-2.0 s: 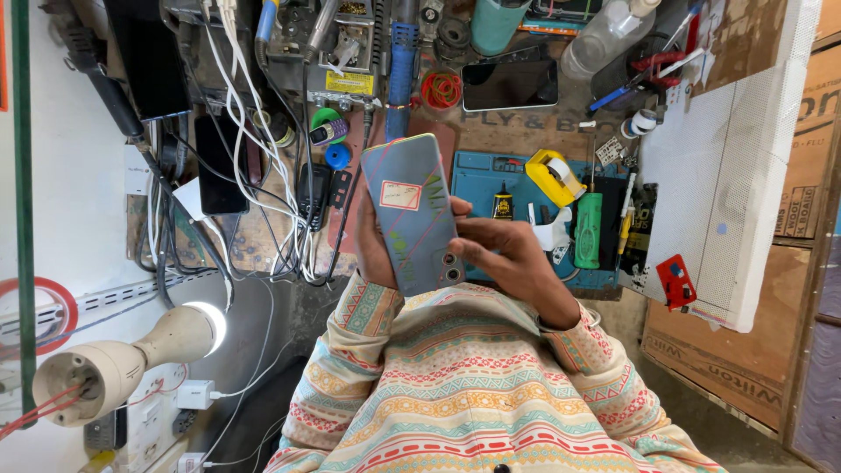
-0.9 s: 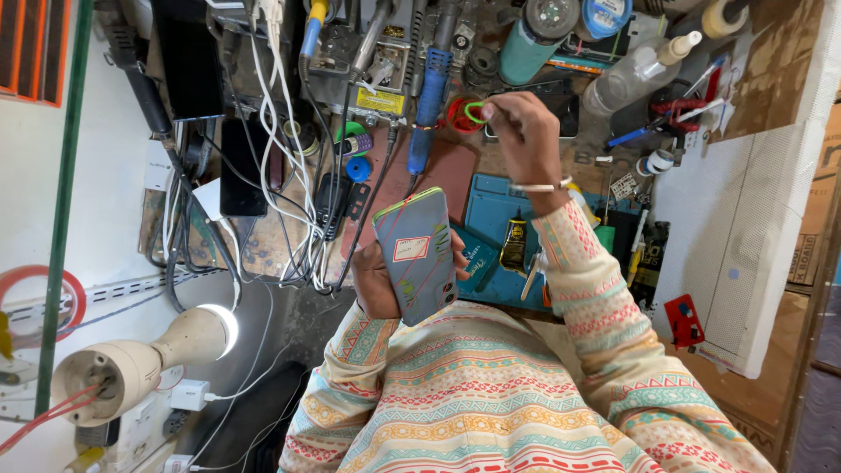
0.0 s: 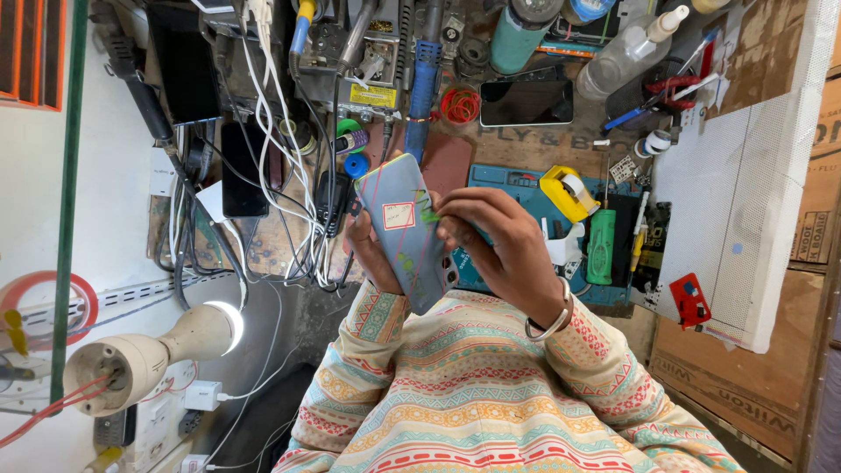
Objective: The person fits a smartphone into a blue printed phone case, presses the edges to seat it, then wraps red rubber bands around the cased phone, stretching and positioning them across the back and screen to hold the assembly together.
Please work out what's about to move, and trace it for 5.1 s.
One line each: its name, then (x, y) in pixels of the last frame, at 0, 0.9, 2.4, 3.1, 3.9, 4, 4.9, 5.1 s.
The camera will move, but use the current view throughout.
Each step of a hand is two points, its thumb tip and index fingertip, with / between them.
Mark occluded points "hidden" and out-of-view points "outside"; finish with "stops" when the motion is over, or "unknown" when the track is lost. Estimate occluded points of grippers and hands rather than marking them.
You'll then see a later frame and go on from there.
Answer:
smartphone with blue printed back: (406, 234) (416, 234) (415, 220) (388, 200) (421, 180) (429, 185) (425, 188) (429, 198)
green rubber band: (430, 208) (432, 215) (488, 222) (396, 199) hidden hidden (422, 196) hidden
left hand: (351, 209)/(436, 202) (375, 220)/(429, 200) (378, 211)/(399, 129) (377, 175)/(312, 139) (454, 166)/(342, 134) (473, 175)/(351, 136) (365, 164)/(449, 135) (378, 169)/(455, 154)
right hand: (453, 222)/(449, 207) (451, 294)/(465, 281) (523, 257)/(525, 250) (454, 316)/(457, 263) (469, 268)/(485, 220) (472, 254)/(480, 212) (516, 217)/(501, 206) (530, 160)/(535, 152)

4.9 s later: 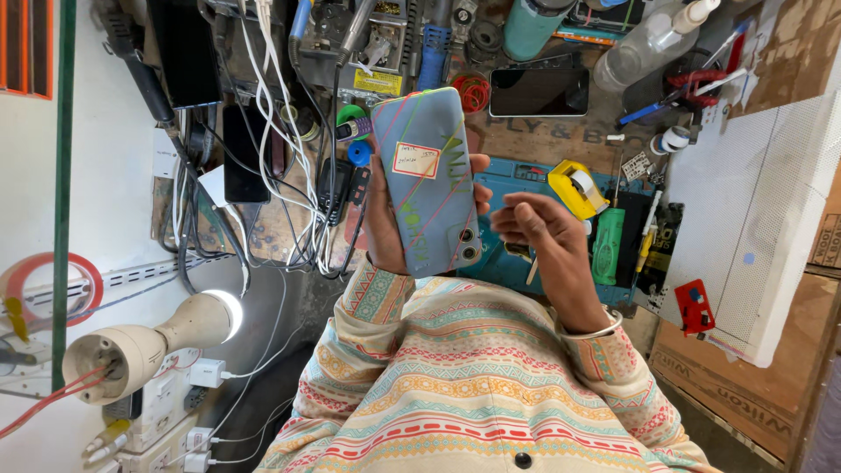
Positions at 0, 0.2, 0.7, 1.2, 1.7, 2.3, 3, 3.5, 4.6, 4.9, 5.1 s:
smartphone with blue printed back: (426, 183) (430, 193) (415, 217) (440, 222) (443, 238) (421, 222) (399, 185) (484, 213) (462, 226) (455, 218) (454, 189)
green rubber band: (423, 191) hidden hidden hidden hidden (414, 219) hidden hidden hidden hidden hidden
red rubber band: hidden hidden hidden (450, 107) (441, 168) (468, 172) (464, 183) (502, 196) (480, 197) (463, 196) hidden
left hand: (365, 156)/(453, 128) (378, 162)/(459, 148) (366, 182)/(439, 172) (411, 176)/(459, 173) (410, 177)/(474, 207) (339, 172)/(444, 159) (312, 160)/(387, 117) (336, 150)/(440, 136) (457, 251)/(488, 215) (415, 200)/(480, 191) (468, 198)/(441, 146)
right hand: (519, 214)/(506, 201) (538, 154)/(544, 145) (463, 107)/(473, 96) (471, 117)/(472, 103) (456, 207)/(444, 189) (501, 231)/(505, 208) (564, 208)/(545, 206) (546, 224)/(532, 184) (549, 222)/(559, 204) (536, 227)/(536, 202) (472, 250)/(478, 207)

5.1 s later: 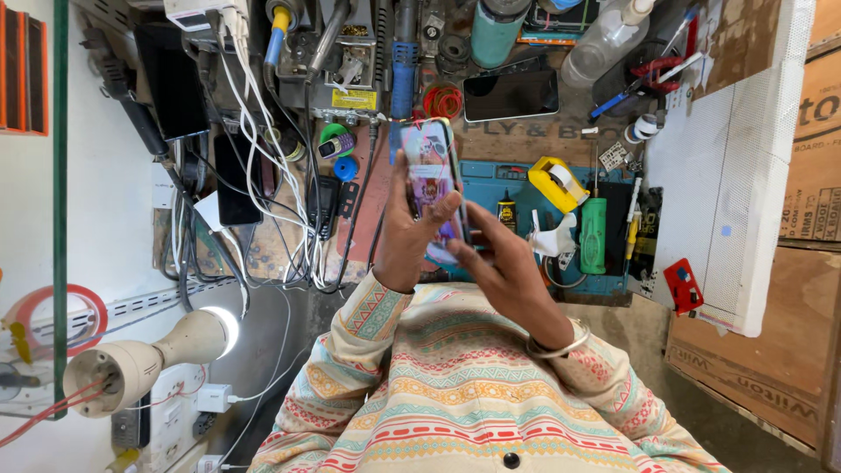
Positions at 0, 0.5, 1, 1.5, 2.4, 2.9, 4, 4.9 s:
smartphone with blue printed back: (435, 192) (423, 216) (410, 210) (398, 211) (398, 193) (408, 197) (398, 214) (395, 223)
green rubber band: hidden hidden hidden hidden hidden (388, 187) (392, 209) (390, 218)
red rubber band: hidden hidden hidden hidden hidden (416, 154) (394, 195) (391, 205)
left hand: (447, 198)/(420, 153) (369, 184)/(446, 169) (335, 187)/(430, 169) (323, 181)/(430, 174) (324, 166)/(422, 143) (332, 169)/(444, 143) (324, 191)/(398, 167) (322, 202)/(400, 178)
right hand: (458, 248)/(460, 208) (472, 251)/(459, 221) (512, 258)/(508, 248) (513, 259)/(511, 248) (518, 234)/(517, 225) (518, 236)/(515, 226) (460, 281)/(475, 258) (449, 287)/(452, 274)

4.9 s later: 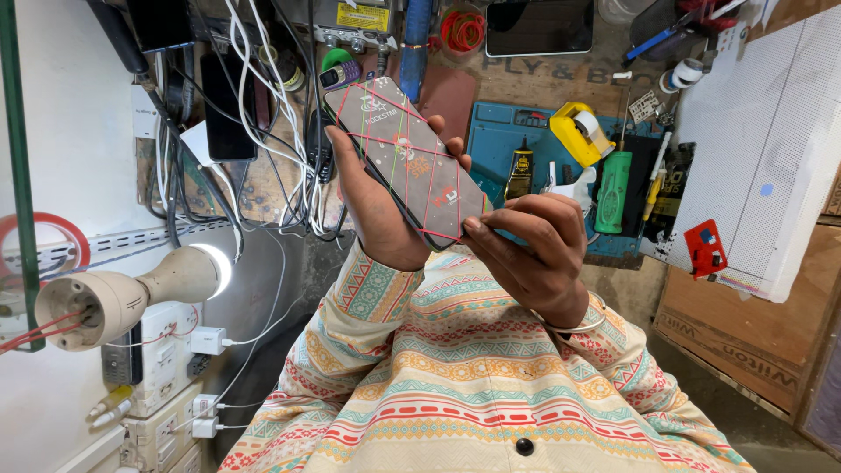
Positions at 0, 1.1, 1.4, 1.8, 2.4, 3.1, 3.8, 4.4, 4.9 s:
smartphone with blue printed back: (406, 162) (403, 174) (425, 171) (440, 177) (448, 208) (441, 171) (464, 195) (416, 175) (350, 134)
green rubber band: (399, 158) (403, 178) (423, 177) (439, 182) (438, 177) (437, 170) (422, 175) (413, 178) (347, 140)
red rubber band: (401, 142) (405, 128) (431, 128) (455, 136) hidden hidden hidden hidden hidden
red rubber band: hidden hidden (493, 31) (523, 58) (536, 134) (607, 84) (494, 157) (411, 120) (278, 91)
red rubber band: hidden hidden hidden hidden hidden hidden hidden (468, 40) (509, 67)
left hand: (324, 134)/(412, 111) (324, 147)/(422, 117) (354, 140)/(448, 119) (382, 133)/(473, 134) (422, 139)/(496, 175) (358, 122)/(488, 122) (444, 140)/(497, 162) (352, 126)/(441, 140) (252, 129)/(318, 59)
right hand: (461, 236)/(467, 221) (468, 44)/(479, 37) (484, 27)/(494, 30) (540, 31)/(535, 16) (535, 184)/(511, 110) (805, 25)/(793, 1) (544, 125)/(520, 128) (469, 32)/(471, 24) (505, 61)/(506, 51)

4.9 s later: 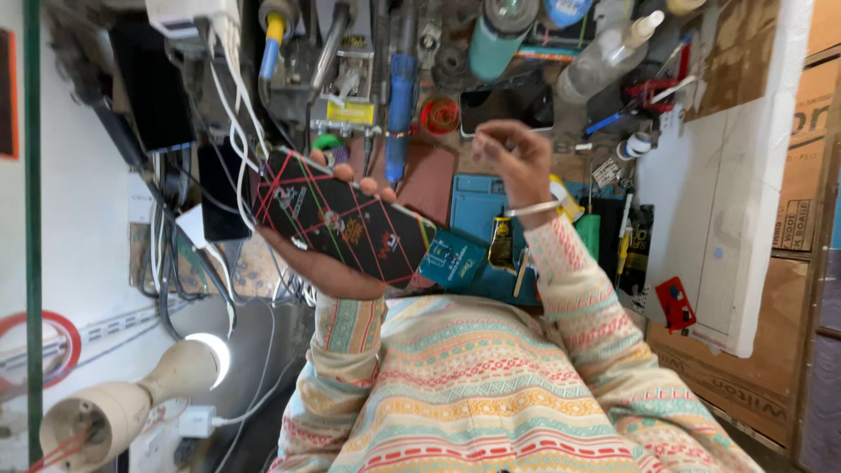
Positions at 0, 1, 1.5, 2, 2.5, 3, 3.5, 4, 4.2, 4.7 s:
smartphone with blue printed back: (344, 221) (445, 251) (448, 234) (391, 210) (455, 285) (434, 196) (436, 236) (412, 225) (411, 221) (413, 213)
green rubber band: (342, 226) hidden hidden (395, 214) (431, 210) (457, 208) (437, 226) (426, 220) (422, 217) (409, 210)
red rubber band: (276, 188) hidden hidden hidden hidden hidden (438, 180) hidden hidden hidden
red rubber band: (484, 145) (480, 183) (548, 195) (535, 168) (474, 239) (405, 186) (432, 275) (416, 261) (415, 259) (418, 255)
pale pink rubber band: hidden hidden hidden hidden hidden hidden hidden hidden (462, 126) (480, 129)
left hand: (252, 223)/(313, 158) (411, 214)/(476, 238) (397, 198)/(484, 207) (337, 187)/(437, 172) (482, 258)/(492, 286) (357, 216)/(413, 171) (400, 205)/(440, 193) (368, 207)/(431, 203) (367, 202)/(431, 197) (362, 188)/(432, 178)
right hand: (479, 140)/(480, 131) (479, 193)/(492, 208) (554, 211)/(533, 179) (703, 155)/(685, 167) (509, 288)/(482, 245) (494, 219)/(476, 197) (457, 151)/(444, 154) (439, 114)/(444, 111) (453, 103)/(460, 99) (499, 119)/(486, 98)

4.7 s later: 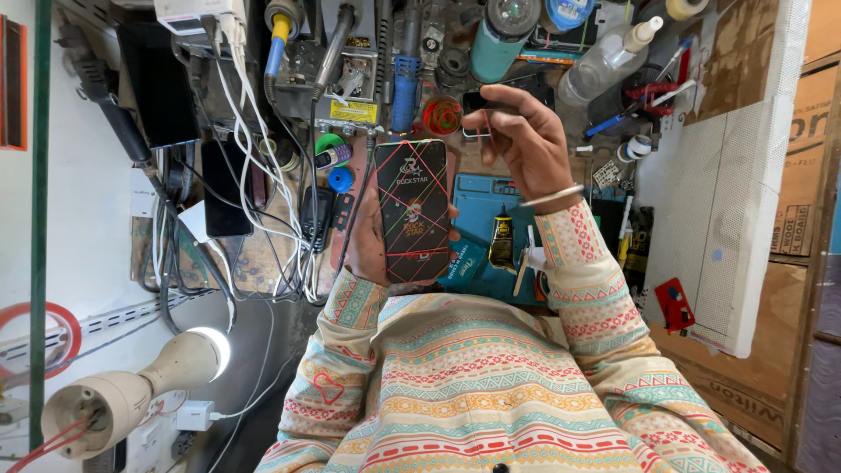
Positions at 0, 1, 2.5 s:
smartphone with blue printed back: (414, 212) (379, 213) (454, 254)
red rubber band: (418, 252) (401, 261) (432, 281)
pale pink rubber band: (481, 129) (513, 170) (487, 236)
left hand: (364, 186)/(433, 177) (324, 201)/(425, 182) (445, 230)/(481, 250)
right hand: (500, 119)/(488, 99) (705, 142)/(682, 162) (498, 241)/(493, 207)

